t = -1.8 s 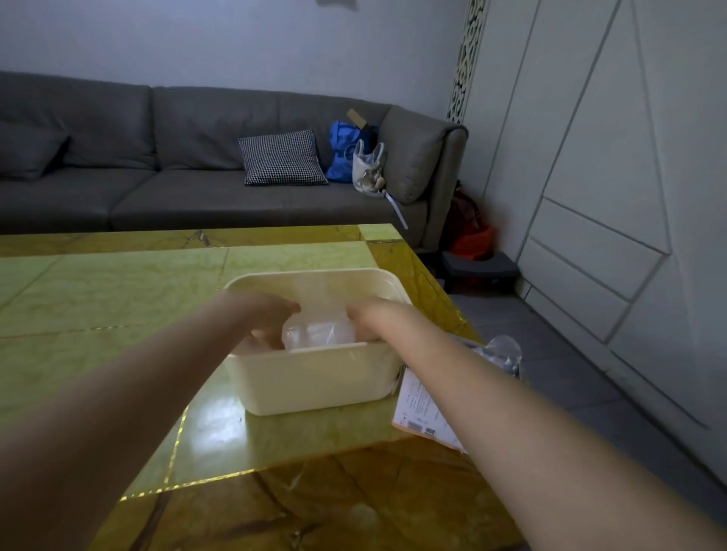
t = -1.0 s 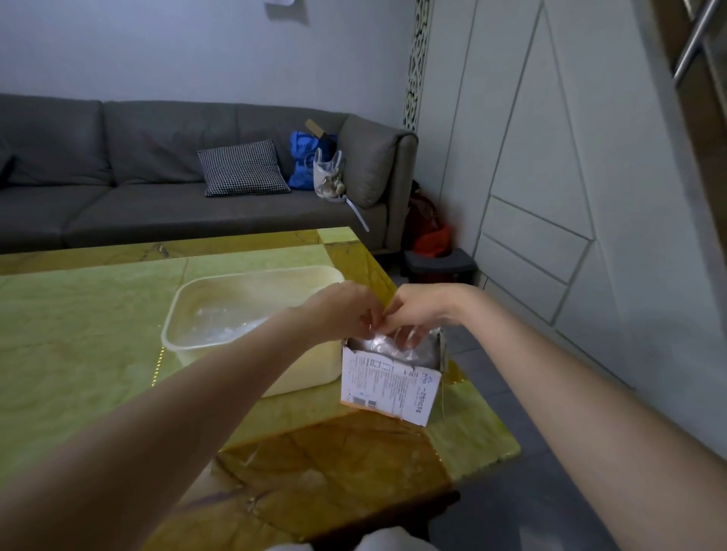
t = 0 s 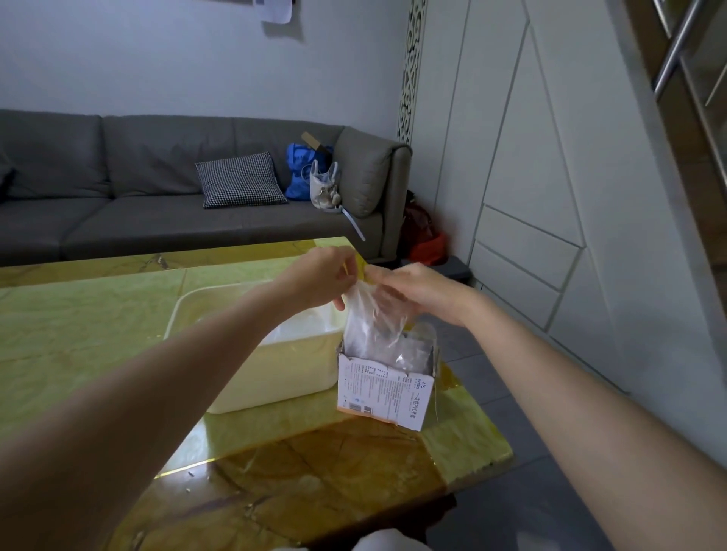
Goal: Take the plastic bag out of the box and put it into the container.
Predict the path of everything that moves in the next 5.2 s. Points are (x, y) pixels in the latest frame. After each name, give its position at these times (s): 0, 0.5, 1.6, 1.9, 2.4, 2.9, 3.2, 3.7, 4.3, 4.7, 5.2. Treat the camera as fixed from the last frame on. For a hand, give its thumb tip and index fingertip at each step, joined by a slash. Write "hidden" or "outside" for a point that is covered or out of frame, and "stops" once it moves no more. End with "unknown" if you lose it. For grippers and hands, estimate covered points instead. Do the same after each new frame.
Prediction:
thin clear plastic bag: (373, 318) (362, 234) (242, 299) (244, 315) (307, 327) (307, 327) (307, 327) (307, 327) hidden hidden hidden
thin clear plastic bag: hidden hidden hidden hidden (373, 334) (387, 334) (377, 267) (367, 276) (257, 277) (266, 312) (242, 322)
left hand: (351, 275)/(353, 280) (364, 255)/(355, 265) (253, 351)/(275, 302) (246, 353)/(269, 302) (273, 293)/(285, 287) (384, 300)/(378, 298) (353, 219)/(348, 237) (358, 248)/(360, 245) (194, 265)/(192, 267) (270, 344)/(283, 320) (269, 294)/(279, 282)
right hand: (354, 269)/(373, 302) (371, 203)/(371, 204) (302, 267)/(310, 261) (293, 335)/(293, 321) (320, 285)/(334, 286) (400, 310)/(394, 326) (393, 291)/(393, 305) (364, 228)/(363, 227) (342, 232)/(331, 237) (323, 276)/(316, 271) (307, 298)/(305, 302)

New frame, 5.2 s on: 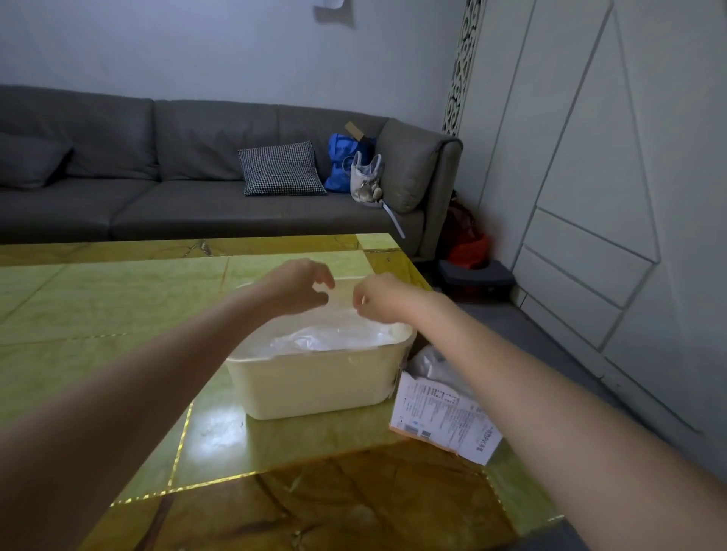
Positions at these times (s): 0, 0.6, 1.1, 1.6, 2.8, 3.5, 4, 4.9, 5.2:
thin clear plastic bag: hidden (470, 374) (476, 365) (490, 348) (395, 241) (314, 260) (332, 319) (281, 320) (281, 320)
left hand: (325, 295)/(335, 282) (446, 359)/(443, 349) (453, 337)/(455, 322) (457, 368)/(452, 369) (387, 232)/(391, 236) (277, 239)/(274, 258) (314, 348)/(328, 303) (338, 297)/(333, 275) (437, 362)/(450, 329)
right hand: (365, 303)/(360, 305) (466, 354)/(451, 359) (476, 341)/(464, 324) (469, 297)/(458, 270) (393, 196)/(399, 210) (368, 248)/(370, 237) (381, 292)/(366, 293) (346, 327)/(346, 294) (445, 330)/(453, 329)

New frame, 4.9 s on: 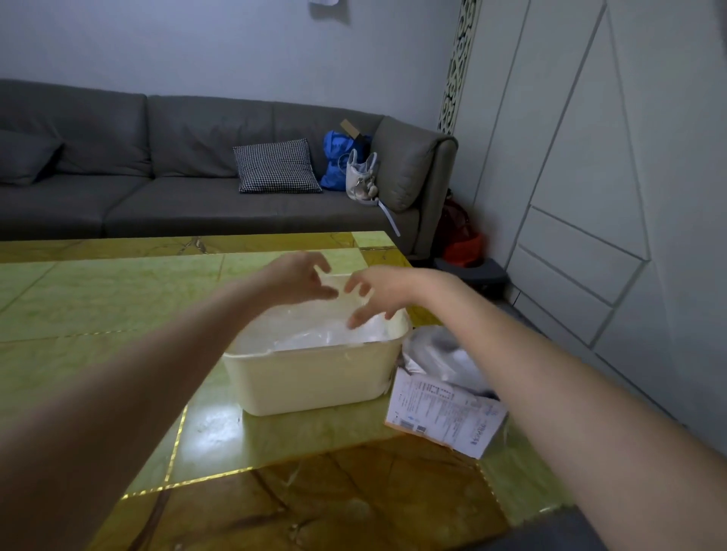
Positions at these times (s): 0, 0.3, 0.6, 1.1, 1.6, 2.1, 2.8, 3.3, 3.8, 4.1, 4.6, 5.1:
thin clear plastic bag: hidden (448, 351) (445, 357) (448, 352) (464, 278) (462, 282) (328, 307) (322, 325) (333, 339) stops
left hand: (336, 294)/(331, 272) (435, 358)/(448, 326) (442, 328)/(437, 328) (440, 309)/(438, 309) (404, 195)/(406, 197) (443, 256)/(447, 260) (302, 305)/(305, 262) (296, 359)/(313, 294) (353, 304)/(366, 286) (425, 368)/(431, 353) (421, 352)/(428, 341) (437, 361)/(435, 341)
right hand: (344, 323)/(344, 291) (442, 327)/(450, 325) (435, 359)/(440, 352) (449, 383)/(463, 377) (444, 312)/(444, 294) (405, 195)/(398, 204) (380, 275)/(367, 279) (349, 341)/(331, 317) (386, 302)/(399, 309) (437, 362)/(444, 352) (426, 355)/(435, 366) (439, 353)/(448, 367)

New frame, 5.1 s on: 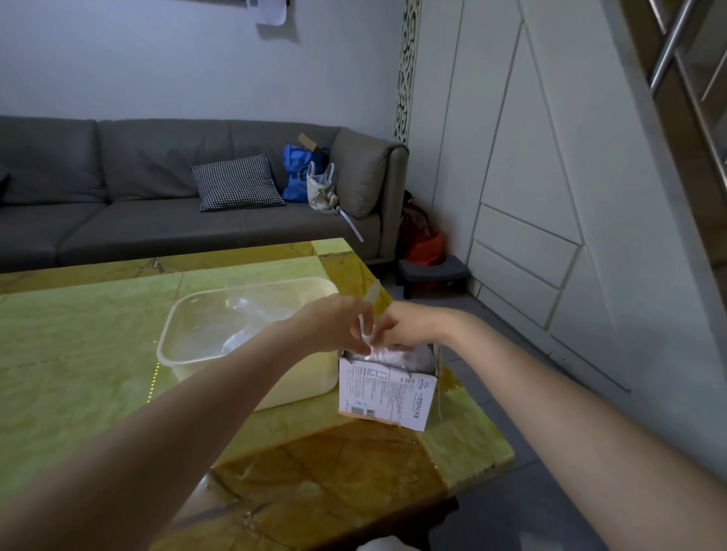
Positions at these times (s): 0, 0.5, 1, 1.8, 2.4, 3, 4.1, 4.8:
thin clear plastic bag: (373, 339) (366, 343) (378, 297) (332, 235) (257, 294) (266, 332) (224, 332) (224, 332)
thin clear plastic bag: hidden hidden hidden hidden hidden hidden (369, 310) (373, 269)
left hand: (369, 349)/(368, 331) (364, 320)/(363, 322) (351, 248)/(350, 260) (331, 240)/(331, 249) (209, 239)/(198, 223) (243, 360)/(268, 306) (368, 306)/(367, 296) (363, 238)/(347, 220)
right hand: (371, 341)/(378, 352) (364, 347)/(372, 349) (367, 367)/(383, 367) (330, 184)/(333, 197) (319, 251)/(313, 258) (297, 342)/(285, 321) (372, 271)/(372, 274) (379, 247)/(379, 245)

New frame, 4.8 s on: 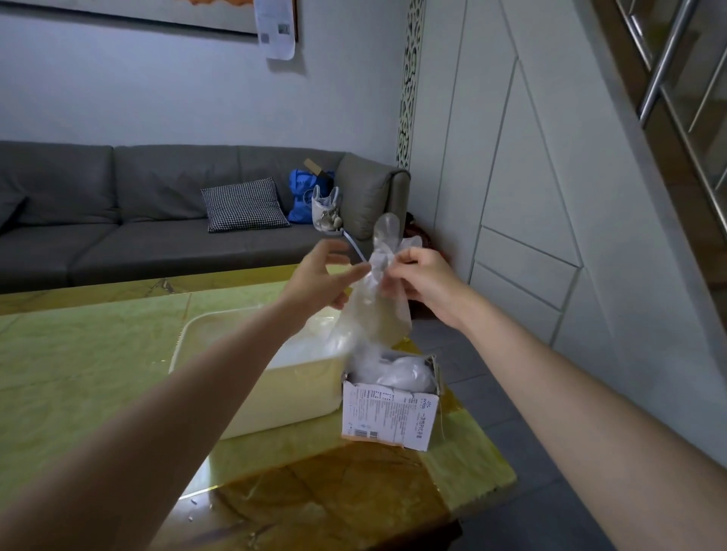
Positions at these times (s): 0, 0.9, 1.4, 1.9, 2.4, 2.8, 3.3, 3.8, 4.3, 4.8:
thin clear plastic bag: (377, 295) (311, 291) (253, 295) (272, 331) (267, 347) (291, 348) (291, 348) (291, 348) (291, 348) hidden
thin clear plastic bag: hidden hidden hidden hidden hidden (374, 364) (367, 351) (373, 298) (368, 302) (252, 291)
left hand: (368, 263)/(352, 246) (307, 260)/(316, 269) (154, 246)/(157, 260) (244, 374)/(274, 324) (253, 371)/(261, 340) (346, 344)/(353, 325) (360, 312)/(351, 321) (355, 225)/(353, 234) (377, 278)/(383, 265) (191, 295)/(190, 303)
right hand: (382, 272)/(382, 270) (341, 234)/(345, 256) (341, 253)/(333, 260) (329, 292)/(321, 273) (301, 364)/(304, 344) (342, 323)/(363, 332) (369, 386)/(374, 365) (383, 295)/(378, 297) (340, 239)/(351, 251) (314, 268)/(306, 279)

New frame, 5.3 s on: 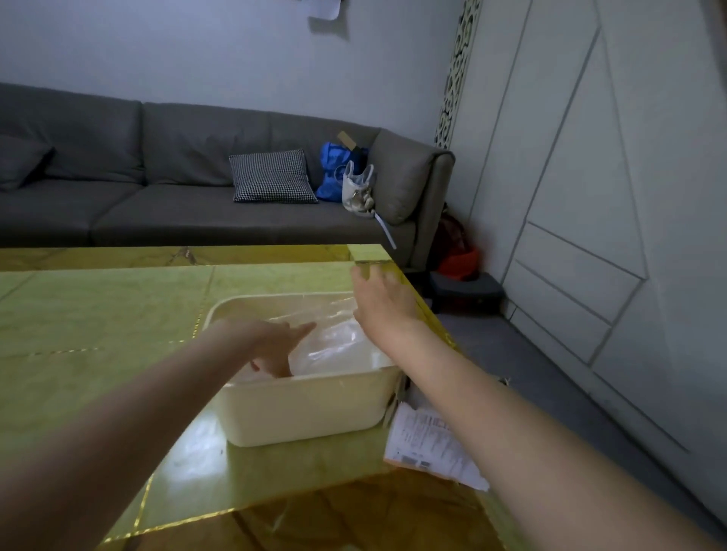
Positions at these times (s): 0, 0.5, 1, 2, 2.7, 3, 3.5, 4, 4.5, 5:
thin clear plastic bag: (332, 341) (310, 352) (376, 380) (376, 380) (376, 380) (376, 380) hidden hidden hidden hidden
thin clear plastic bag: hidden hidden (465, 400) (461, 355) (445, 309) (408, 283) (317, 313) (316, 352) (336, 361) (336, 361)
left hand: (288, 381)/(312, 317) (277, 375)/(285, 334) (450, 418)/(450, 381) (461, 263)/(452, 281) (465, 256)/(431, 229) (376, 298)/(368, 304) (297, 312)/(294, 254) (292, 372)/(309, 328) (387, 332)/(392, 320) (457, 359)/(443, 352)
right hand: (368, 300)/(356, 268) (339, 365)/(342, 332) (446, 326)/(437, 343) (455, 346)/(441, 381) (443, 248)/(440, 254) (426, 208)/(434, 232) (363, 290)/(363, 311) (334, 363)/(325, 333) (400, 309)/(398, 319) (452, 327)/(447, 353)

